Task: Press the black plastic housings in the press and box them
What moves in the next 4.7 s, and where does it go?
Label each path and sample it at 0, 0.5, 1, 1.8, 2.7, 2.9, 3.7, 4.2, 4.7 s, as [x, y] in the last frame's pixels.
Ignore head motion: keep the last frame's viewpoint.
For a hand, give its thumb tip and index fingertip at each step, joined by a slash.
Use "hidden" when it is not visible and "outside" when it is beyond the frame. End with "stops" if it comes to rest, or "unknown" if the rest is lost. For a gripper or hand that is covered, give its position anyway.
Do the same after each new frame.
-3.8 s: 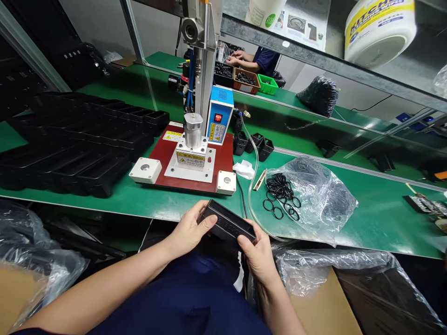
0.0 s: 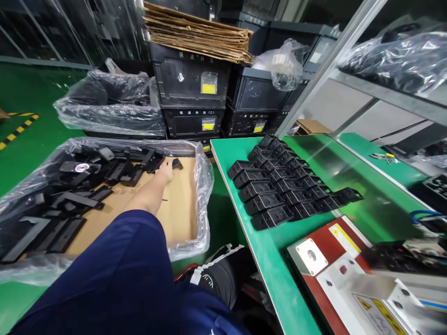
black plastic housing with round recess: [175, 165] [203, 200] [298, 318] outside outside outside outside outside outside

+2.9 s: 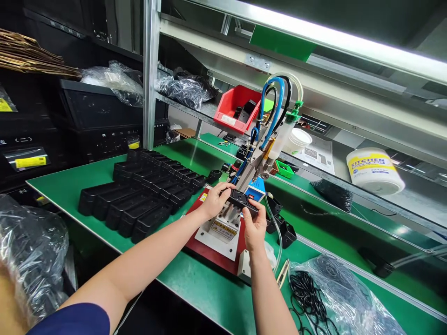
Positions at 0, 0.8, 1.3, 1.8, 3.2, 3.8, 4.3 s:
black rubber O-ring: hidden hidden hidden [299, 281] [237, 196] stops
left hand: [230, 189]/[236, 190] [229, 188]/[236, 187] [227, 192]/[231, 188] [203, 233]/[207, 220] [187, 245]/[194, 245] [185, 244]/[192, 242] [186, 240]/[189, 230]
right hand: [246, 209]/[249, 202] [240, 216]/[246, 206] [246, 214]/[248, 204] [300, 277]/[298, 274] [249, 206]/[244, 204] [239, 219]/[242, 201] [248, 287]/[248, 271]

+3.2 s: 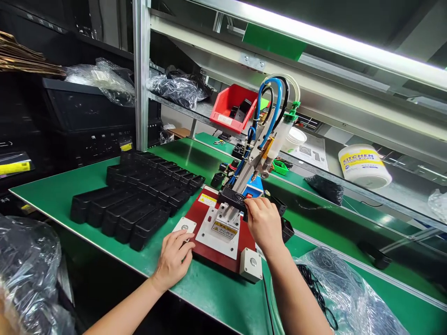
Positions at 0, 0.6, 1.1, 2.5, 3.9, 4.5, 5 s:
left hand: [188, 247]/[195, 247] [186, 246]/[194, 244] [187, 242]/[190, 232] [188, 239]/[192, 229] stops
right hand: [249, 205]/[244, 203] [239, 219]/[242, 201] [251, 285]/[251, 270] [244, 277]/[248, 264] stops

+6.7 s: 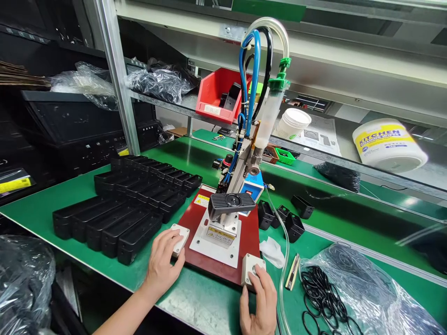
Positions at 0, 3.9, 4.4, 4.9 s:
left hand: [180, 247]/[184, 238] [184, 254]/[178, 242] [183, 254]/[176, 242] unknown

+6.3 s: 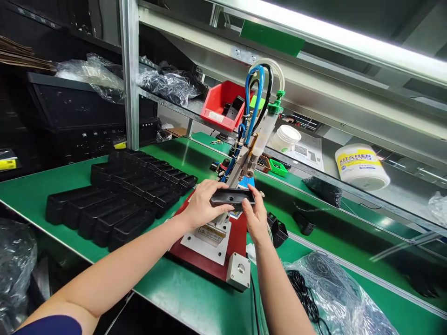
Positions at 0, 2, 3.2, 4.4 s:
black plastic housing with round recess: hidden [228, 205] [213, 289] [182, 223]
hollow black plastic housing: [233, 197] [230, 196] [218, 269] [182, 258]
left hand: [233, 207]/[228, 190] [219, 185]/[221, 187] [210, 282]/[220, 260] [179, 247]/[188, 236]
right hand: [245, 200]/[247, 187] [246, 198]/[242, 193] [226, 279]/[227, 252] [209, 293]/[212, 263]

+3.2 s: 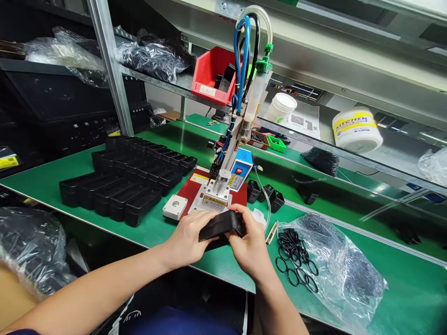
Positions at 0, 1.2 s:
black plastic housing with round recess: [219, 240] [186, 194]
hollow black plastic housing: [221, 224] [190, 219]
left hand: [215, 235]/[223, 218] [186, 210]/[193, 202]
right hand: [229, 231]/[228, 211] [216, 242]/[216, 222]

